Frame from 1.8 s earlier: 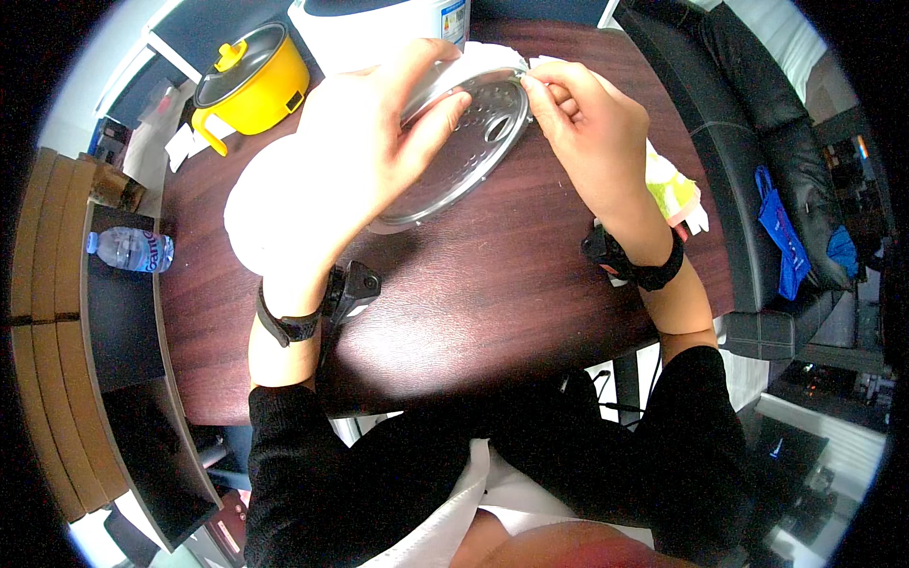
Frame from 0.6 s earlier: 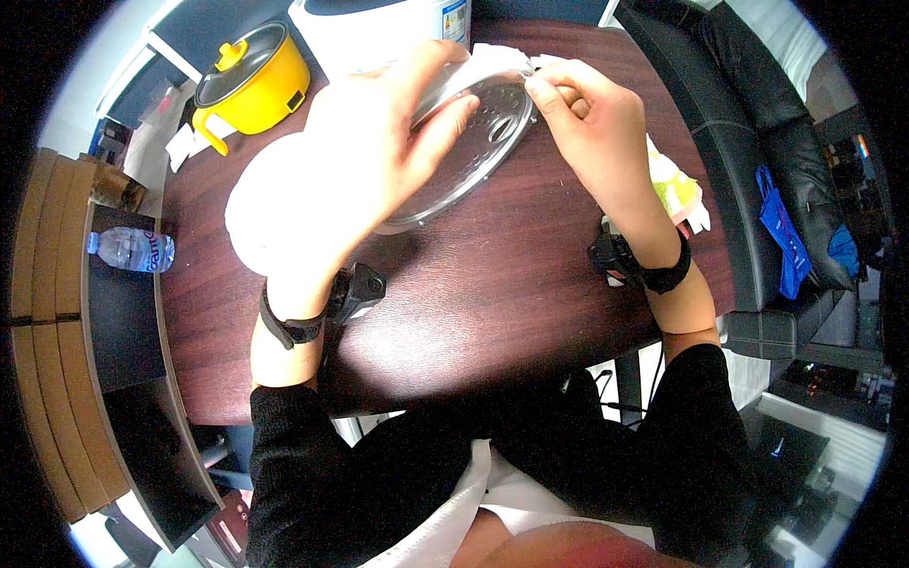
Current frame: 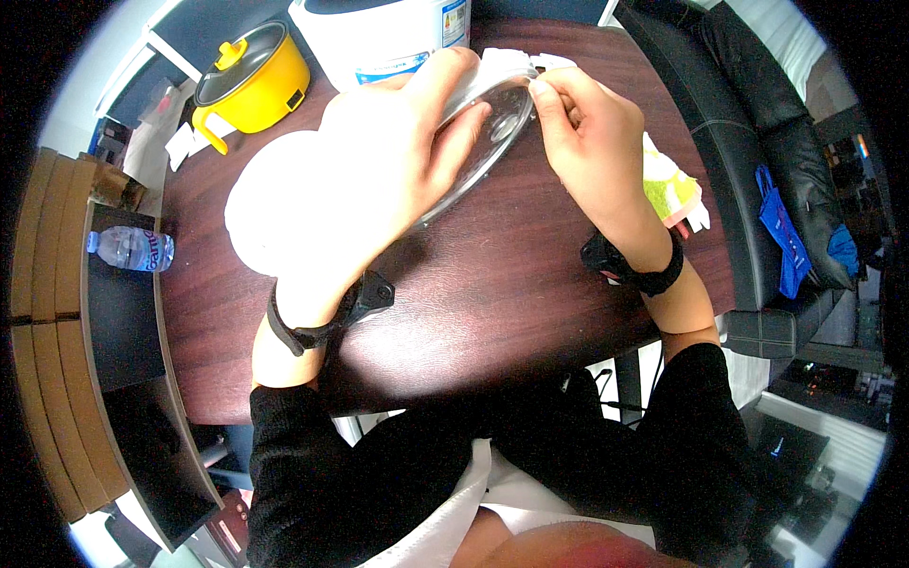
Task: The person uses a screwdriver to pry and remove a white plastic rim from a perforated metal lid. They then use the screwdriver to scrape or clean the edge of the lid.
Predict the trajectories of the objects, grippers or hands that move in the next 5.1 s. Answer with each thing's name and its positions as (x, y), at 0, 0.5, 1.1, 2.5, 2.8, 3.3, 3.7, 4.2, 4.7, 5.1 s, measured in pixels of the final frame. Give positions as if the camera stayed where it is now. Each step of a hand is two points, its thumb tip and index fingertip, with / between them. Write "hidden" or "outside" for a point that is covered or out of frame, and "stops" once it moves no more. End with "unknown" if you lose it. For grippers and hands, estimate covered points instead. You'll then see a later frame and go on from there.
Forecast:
perforated metal lid with white plastic rim: (462, 142) (466, 141) (466, 140) (464, 144) (464, 143) (479, 128) stops
left hand: (483, 110)/(472, 60) (485, 110)/(471, 60) (483, 109)/(469, 61) (479, 109)/(469, 62) (478, 110)/(467, 63) (492, 118)/(485, 70) (489, 113)/(471, 78) stops
right hand: (532, 87)/(540, 91) (533, 88)/(545, 100) (533, 87)/(547, 94) (532, 87)/(532, 96) (536, 84)/(539, 94) (542, 81)/(535, 91) (533, 88)/(539, 101) (537, 87)/(524, 109) (548, 84)/(528, 104) (537, 90)/(542, 93)

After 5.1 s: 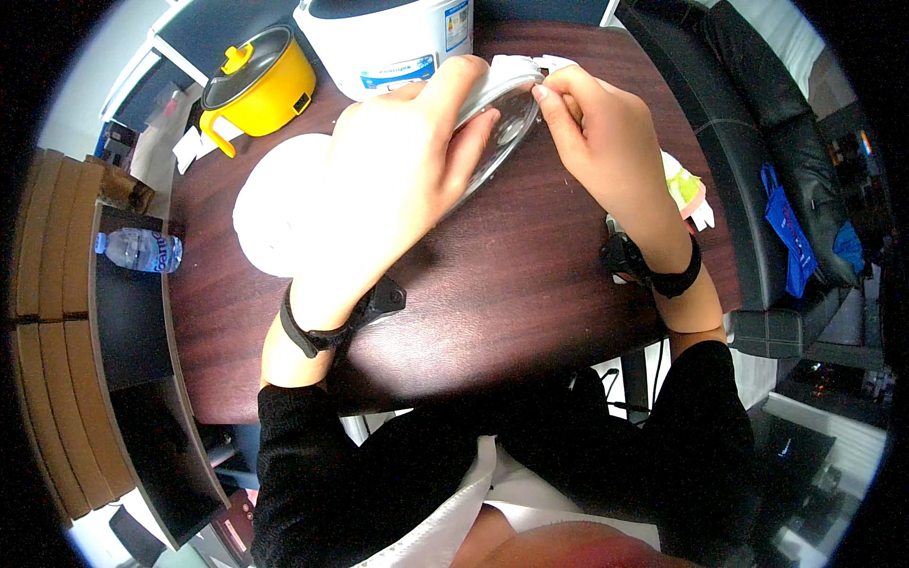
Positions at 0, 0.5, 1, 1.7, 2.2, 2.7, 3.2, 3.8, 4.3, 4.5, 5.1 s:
perforated metal lid with white plastic rim: (480, 128) (478, 135) (479, 133) (488, 112) (457, 128) (422, 123) (452, 141) (482, 160) (468, 130) (503, 114) (581, 88)
left hand: (489, 115)/(474, 81) (488, 113)/(473, 76) (490, 116)/(473, 77) (491, 118)/(477, 80) (463, 98)/(456, 56) (410, 70)/(394, 30) (450, 93)/(432, 54) (493, 125)/(476, 81) (465, 89)/(441, 30) (457, 62)/(412, 8) (448, 246)/(451, 218)
right hand: (540, 90)/(545, 93) (537, 89)/(534, 112) (549, 87)/(537, 106) (545, 86)/(534, 99) (521, 91)/(534, 93) (537, 80)/(544, 75) (524, 92)/(537, 92) (533, 88)/(541, 96) (541, 58)/(571, 23) (570, 43)/(573, 35) (665, 19)/(663, 13)

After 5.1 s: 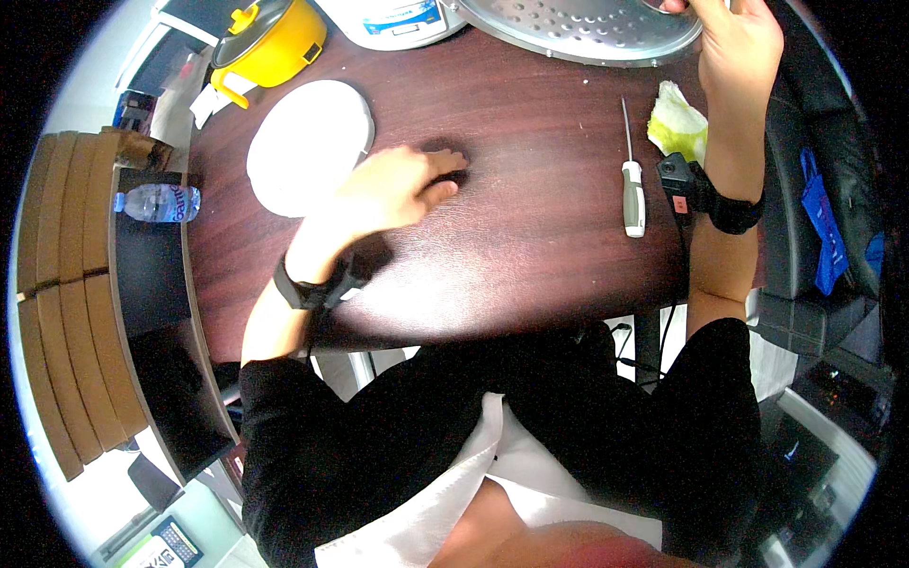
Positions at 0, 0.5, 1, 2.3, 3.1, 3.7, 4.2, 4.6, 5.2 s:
perforated metal lid with white plastic rim: (575, 20) (469, 34) (378, 78) (373, 136) (417, 97) (434, 94) (449, 57) (460, 61) (460, 60)
small silver screw: hidden hidden hidden (439, 47) (458, 42) (476, 41) (484, 48) hidden hidden
left hand: (451, 183)/(457, 157) (356, 52)/(349, 41) (320, 50)/(306, 41) (363, 88)/(326, 59) (437, 55)/(398, 22) (468, 66)/(417, 22) (465, 73)/(420, 57) (469, 89)/(427, 74) (467, 84)/(428, 68)
right hand: outside outside (578, 81)/(601, 87) (450, 45)/(434, 53) (467, 56)/(473, 44) (486, 47)/(496, 40) (494, 57)/(499, 46) (498, 61)/(503, 58) (496, 59)/(506, 52)

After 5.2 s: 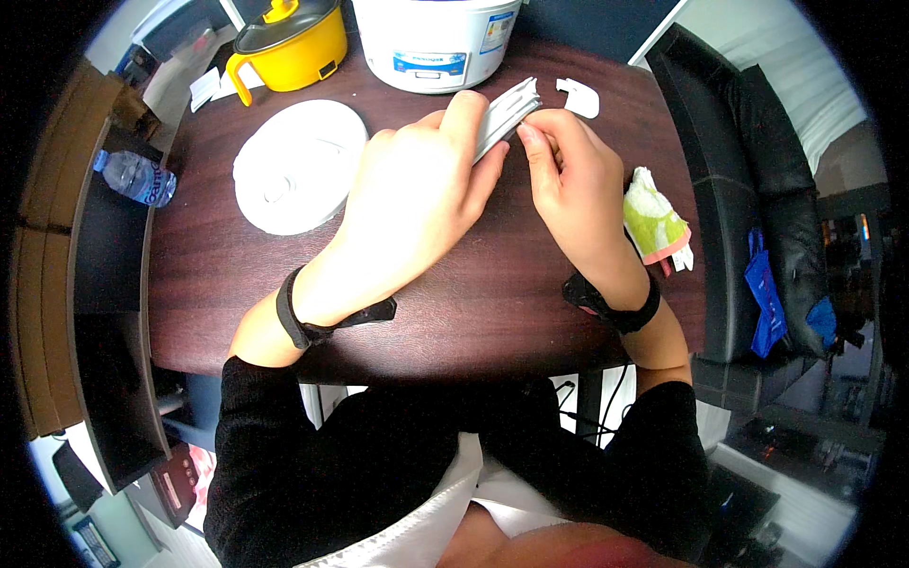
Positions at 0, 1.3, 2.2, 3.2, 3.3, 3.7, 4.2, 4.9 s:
perforated metal lid with white plastic rim: (497, 125) (494, 124) (500, 124) (486, 137) (481, 128) (481, 133) (537, 194) (540, 125)
small silver screw: hidden (545, 142) (554, 152) (552, 154) (545, 153) (551, 135) (611, 105) hidden
left hand: (496, 147)/(469, 124) (501, 140)/(476, 139) (499, 130)/(485, 133) (501, 159)/(484, 133) (494, 152)/(475, 126) (493, 155)/(464, 132) (515, 226)/(513, 195) (493, 209)/(510, 191)
right hand: (522, 131)/(531, 127) (541, 145)/(549, 141) (547, 153)/(557, 151) (546, 154)/(547, 158) (540, 152)/(541, 157) (547, 136)/(548, 133) (610, 109)/(593, 114) (595, 176)/(588, 193)

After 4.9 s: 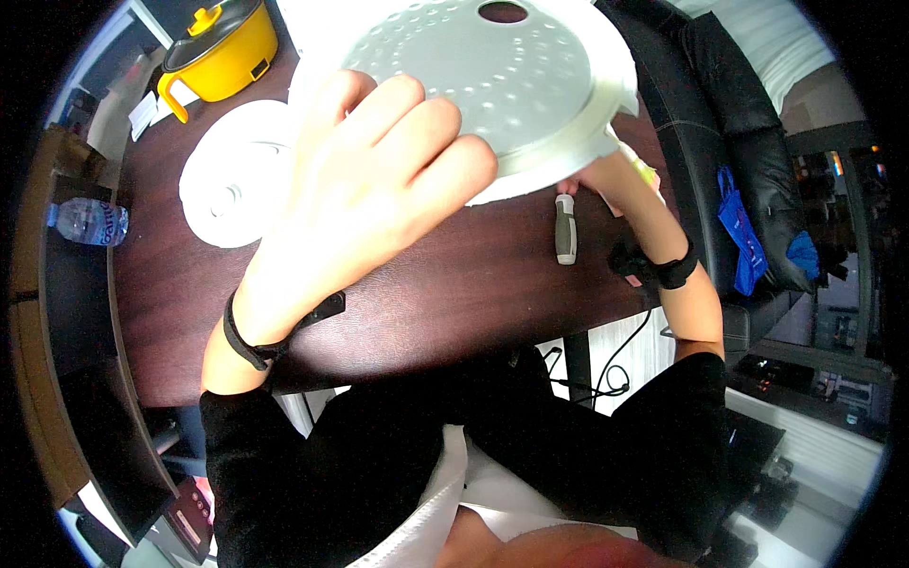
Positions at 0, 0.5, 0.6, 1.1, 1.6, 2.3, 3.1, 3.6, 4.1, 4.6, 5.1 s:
perforated metal lid with white plastic rim: (476, 78) (509, 106) (514, 100) (512, 79) (517, 82) (523, 40) (525, 26) (527, 32) (533, 38) stops
left hand: (437, 178)/(450, 155) (438, 182)/(459, 185) (431, 169)/(451, 176) (390, 89)/(378, 78) (376, 95)/(377, 80) (369, 93)/(408, 80) (379, 97)/(413, 75) (372, 106)/(407, 86) (382, 108)/(400, 91) (370, 109)/(409, 78) (372, 107)/(396, 71)
right hand: (550, 130)/(546, 149) (669, 100)/(598, 76) (686, 117)/(624, 84) (637, 154)/(641, 100) (643, 151)/(643, 101) (654, 114)/(650, 72) (655, 98)/(634, 57) (670, 113)/(652, 68) (677, 120)/(654, 73) (680, 125)/(662, 77) (684, 131)/(666, 83)

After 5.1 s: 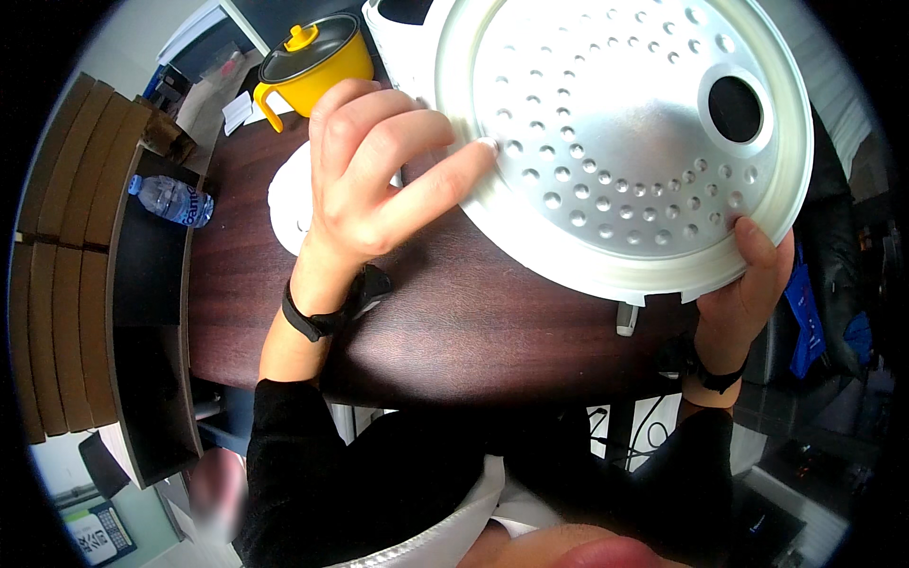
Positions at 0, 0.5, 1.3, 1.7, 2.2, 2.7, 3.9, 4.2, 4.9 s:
perforated metal lid with white plastic rim: (614, 125) (607, 131) (603, 137) (590, 152) (543, 176) (543, 203) (530, 216) (478, 177) (443, 170)
left hand: (461, 170)/(484, 147) (451, 166)/(490, 154) (488, 178)/(532, 178) (498, 188)/(506, 154) (454, 137)/(452, 115) (461, 157)/(478, 129) (466, 144)/(457, 123) (418, 103)/(423, 83) (431, 106)/(418, 83)
right hand: (743, 222)/(733, 166) (741, 220)/(729, 163) (726, 185)/(703, 163) (720, 148)/(648, 134) (648, 171)/(622, 138) (658, 184)/(619, 161) (633, 176)/(600, 171) (622, 142)/(599, 135) (565, 240)/(578, 235)

